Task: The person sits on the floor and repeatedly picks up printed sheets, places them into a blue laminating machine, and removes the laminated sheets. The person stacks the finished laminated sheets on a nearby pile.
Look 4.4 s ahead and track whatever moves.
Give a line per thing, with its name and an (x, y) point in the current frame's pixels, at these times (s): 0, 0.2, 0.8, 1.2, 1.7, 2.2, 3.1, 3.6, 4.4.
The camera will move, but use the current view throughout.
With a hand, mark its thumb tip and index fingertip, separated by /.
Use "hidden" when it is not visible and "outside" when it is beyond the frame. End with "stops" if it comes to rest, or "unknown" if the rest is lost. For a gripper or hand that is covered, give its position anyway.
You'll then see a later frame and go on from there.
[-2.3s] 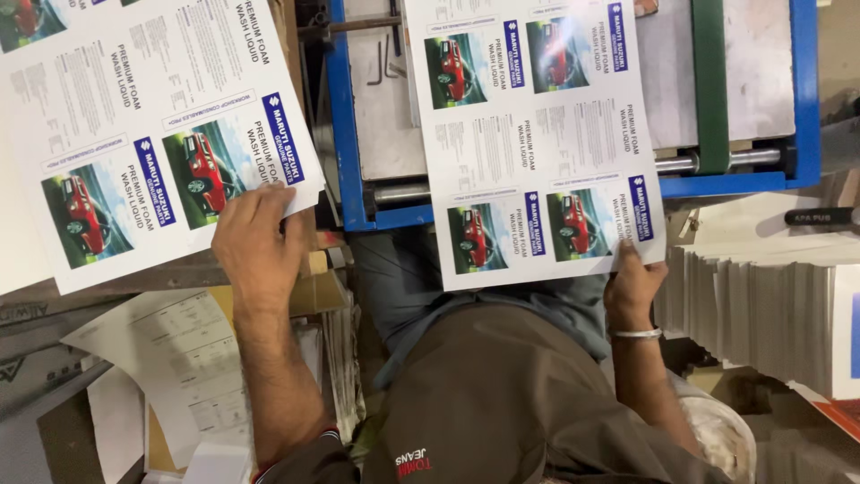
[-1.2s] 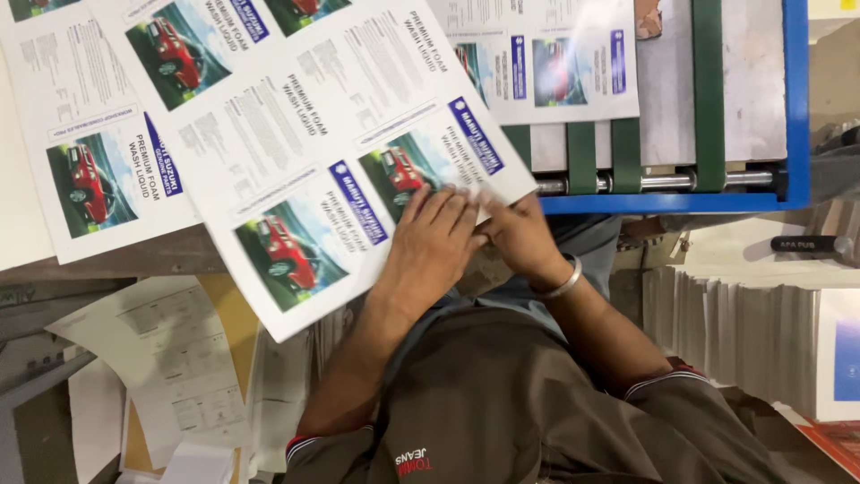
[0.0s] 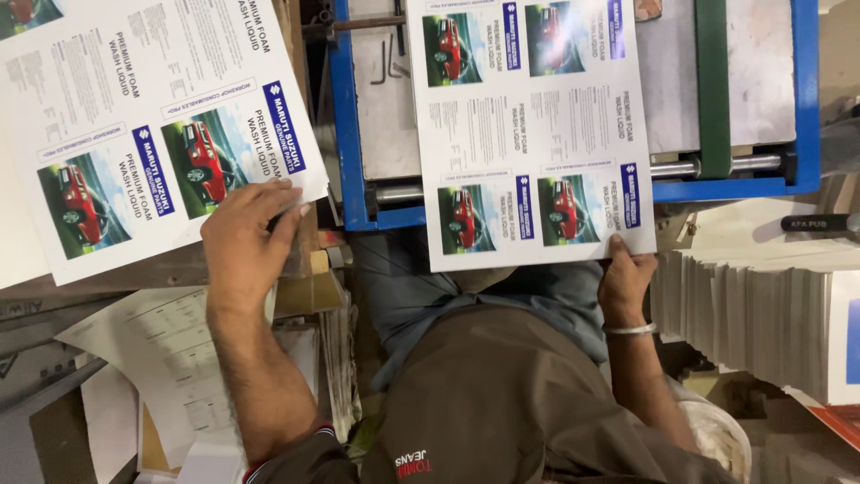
printed car-label sheet: (529, 118) (528, 97) (497, 21) (497, 21) hidden hidden hidden hidden hidden
printed car-label sheet: (141, 94) (136, 92) (74, 97) (227, 125) (476, 118) (526, 93) outside hidden hidden
printed car-label sheet: hidden hidden (122, 90) (122, 90) (122, 90) (122, 90) (237, 102) (490, 51) (524, 89)
printed car-label sheet: hidden hidden hidden hidden hidden hidden (20, 138) (20, 138) (128, 79)
left hand: (302, 207)/(296, 192) (288, 199)/(287, 184) (191, 187)/(184, 192) (447, 218)/(446, 191) (269, 204)/(263, 186) (278, 213)/(273, 202) (406, 212)/(408, 192) (264, 205)/(264, 180) (252, 198)/(246, 198)
right hand: (614, 236)/(615, 222) (613, 208)/(616, 194) (461, 265)/(450, 241) (446, 202)/(432, 168) (638, 181)/(640, 165) (626, 212)/(625, 205) (460, 223)/(443, 187) (616, 141)/(620, 122) (617, 198)/(618, 185)

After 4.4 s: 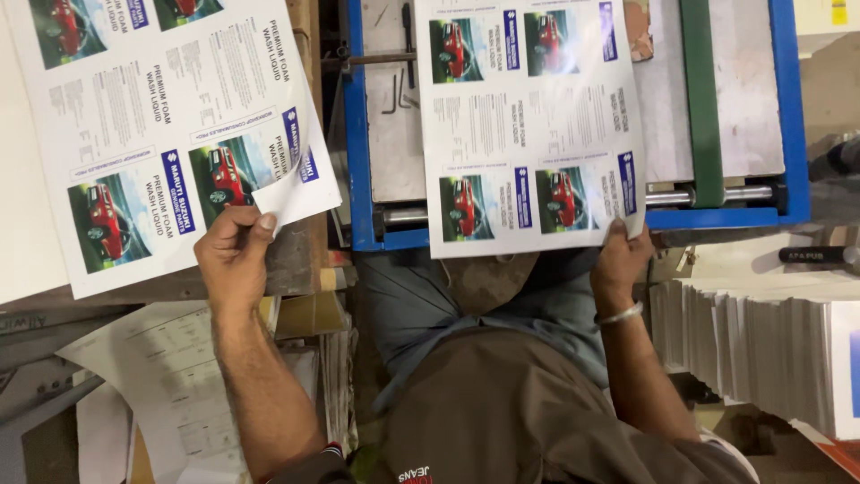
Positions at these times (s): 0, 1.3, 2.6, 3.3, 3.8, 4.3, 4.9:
printed car-label sheet: (168, 108) (526, 79) (519, 50) (519, 50) hidden hidden hidden
printed car-label sheet: hidden (149, 157) (158, 160) (496, 82) (539, 124) (529, 93) (493, 44)
printed car-label sheet: hidden hidden hidden (165, 151) (138, 116) (169, 95) (254, 134)
left hand: (272, 217)/(267, 217) (434, 274)/(434, 264) (270, 185)/(263, 180) (306, 195)/(300, 178) (227, 189)/(215, 186) (305, 196)/(289, 176) (384, 202)/(380, 176)
right hand: (618, 221)/(618, 209) (621, 171)/(625, 155) (549, 197)/(537, 187) (615, 160)/(621, 139) (629, 233)/(634, 214) (613, 192)/(612, 182) (482, 208)/(468, 185)

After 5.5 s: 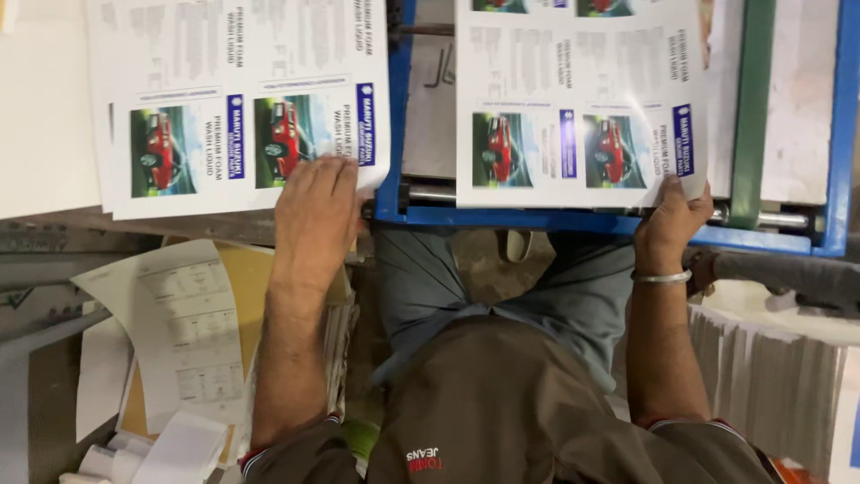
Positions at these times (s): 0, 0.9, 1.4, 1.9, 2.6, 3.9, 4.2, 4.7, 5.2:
printed car-label sheet: (580, 67) (575, 96) (565, 62) hidden hidden hidden hidden hidden hidden
printed car-label sheet: (245, 67) (245, 67) (302, 109) (562, 75) (574, 133) (583, 34) (583, 34) hidden hidden
printed car-label sheet: hidden hidden (120, 130) (120, 130) (207, 49) (350, 99) (462, 85) (585, 102) (569, 78)
printed car-label sheet: hidden hidden hidden hidden hidden hidden (228, 81) (201, 80) (212, 83)
left hand: (359, 198)/(350, 161) (348, 191)/(348, 170) (401, 178)/(403, 156) (362, 156)/(346, 131) (284, 130)/(277, 129) (404, 141)/(428, 150) (198, 92)/(208, 58) (344, 143)/(330, 134) (358, 172)/(343, 146)
right hand: (671, 175)/(680, 160) (649, 198)/(650, 190) (532, 208)/(520, 184) (649, 172)/(668, 154) (641, 257)/(651, 240) (442, 169)/(437, 138) (553, 127)/(560, 106) (641, 204)/(650, 185) (612, 174)/(625, 157)

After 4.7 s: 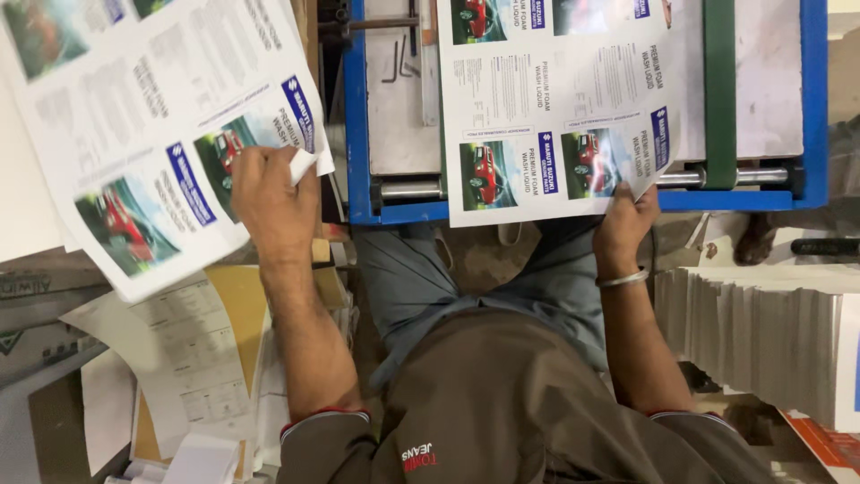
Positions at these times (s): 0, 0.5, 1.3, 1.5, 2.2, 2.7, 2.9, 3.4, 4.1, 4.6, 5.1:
printed car-label sheet: (554, 83) (535, 60) (603, 19) hidden hidden hidden hidden hidden hidden hidden hidden
printed car-label sheet: (148, 108) (159, 110) (411, 82) (531, 71) (539, 114) (539, 54) (536, 42) (536, 42) hidden hidden hidden
printed car-label sheet: hidden hidden (170, 65) (170, 65) (170, 65) (184, 63) (185, 78) (455, 95) (536, 130) (539, 70) (531, 43)
printed car-label sheet: hidden hidden hidden hidden hidden hidden hidden (165, 69) (176, 72) (181, 66) (274, 108)
left hand: (307, 155)/(291, 148) (325, 184)/(305, 159) (409, 204)/(379, 162) (303, 176)/(298, 155) (309, 191)/(308, 184) (275, 181)/(273, 175) (291, 178)/(286, 164) (385, 206)/(354, 164) (302, 188)/(294, 186) (309, 179)/(294, 167) (415, 198)/(416, 181)
right hand: (622, 180)/(629, 161) (590, 153)/(601, 134) (558, 163)/(553, 144) (631, 161)/(641, 151) (621, 221)/(626, 206) (605, 166)/(598, 162) (541, 184)/(530, 170) (597, 168)/(597, 148) (618, 241)/(622, 226) (615, 167)/(610, 160) (487, 214)/(475, 184)

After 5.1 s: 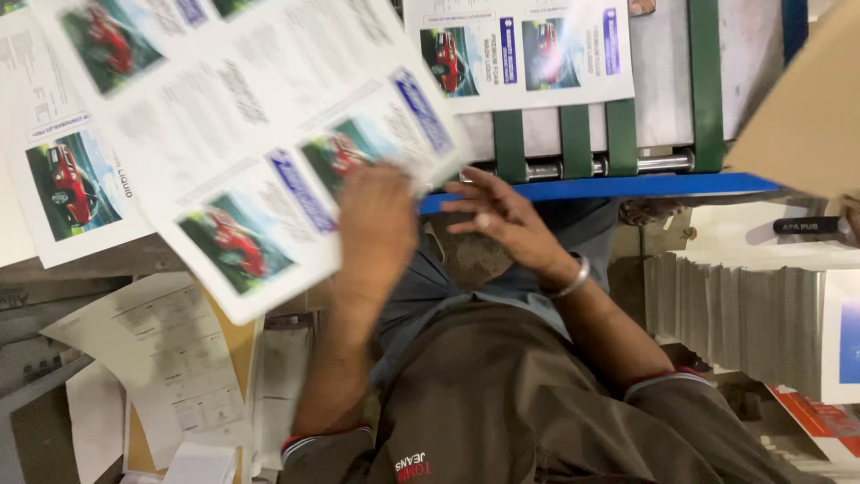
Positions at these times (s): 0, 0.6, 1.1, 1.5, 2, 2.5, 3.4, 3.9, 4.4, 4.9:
printed car-label sheet: (255, 114) (542, 79) (539, 128) (540, 82) outside outside hidden hidden hidden hidden
printed car-label sheet: (60, 148) (60, 148) (133, 80) (143, 74) (126, 88) (369, 63) (525, 114) (499, 28) (499, 28) hidden
printed car-label sheet: hidden hidden hidden hidden (166, 96) (166, 96) (166, 96) (242, 60) (456, 69) (541, 55)
left hand: (408, 199)/(409, 182) (287, 185)/(286, 166) (250, 173)/(246, 191) (273, 176)/(250, 184) (130, 162)/(102, 167) (406, 220)/(377, 171) (287, 192)/(261, 165) (264, 224)/(253, 207) (444, 241)/(444, 202) (273, 210)/(277, 196)
right hand: (482, 214)/(469, 183) (644, 160)/(652, 141) (613, 240)/(621, 222) (609, 184)/(608, 173) (573, 190)/(567, 174) (538, 148)/(528, 141) (619, 215)/(618, 205) (575, 180)/(571, 168) (462, 189)/(454, 171) (635, 154)/(638, 142)

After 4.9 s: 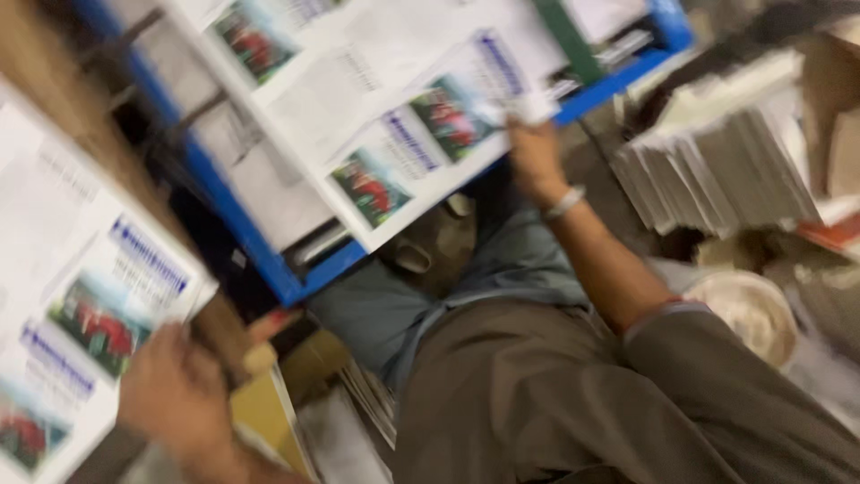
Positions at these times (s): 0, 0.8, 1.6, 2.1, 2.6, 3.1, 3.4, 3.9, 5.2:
printed car-label sheet: (356, 87) (367, 104) outside outside hidden hidden hidden hidden hidden
printed car-label sheet: (67, 282) (67, 282) (132, 187) (307, 93) (413, 115) (367, 70) (338, 47) (338, 47) hidden
printed car-label sheet: hidden hidden hidden (48, 264) (48, 264) (48, 264) outside (267, 145) (349, 57)
left hand: (186, 350)/(182, 336) (192, 333)/(176, 327) (316, 282)/(303, 264) (202, 334)/(184, 310) (185, 344)/(175, 336) (197, 336)/(170, 330) (46, 377)/(43, 376) (295, 301)/(250, 275) (200, 318)/(177, 320)
right hand: (508, 116)/(507, 103) (503, 150)/(507, 131) (362, 273)/(338, 226) (487, 135)/(479, 123) (531, 183)/(533, 160) (478, 128)/(473, 127) (449, 163)/(439, 156) (432, 161)/(418, 151) (482, 125)/(476, 118)

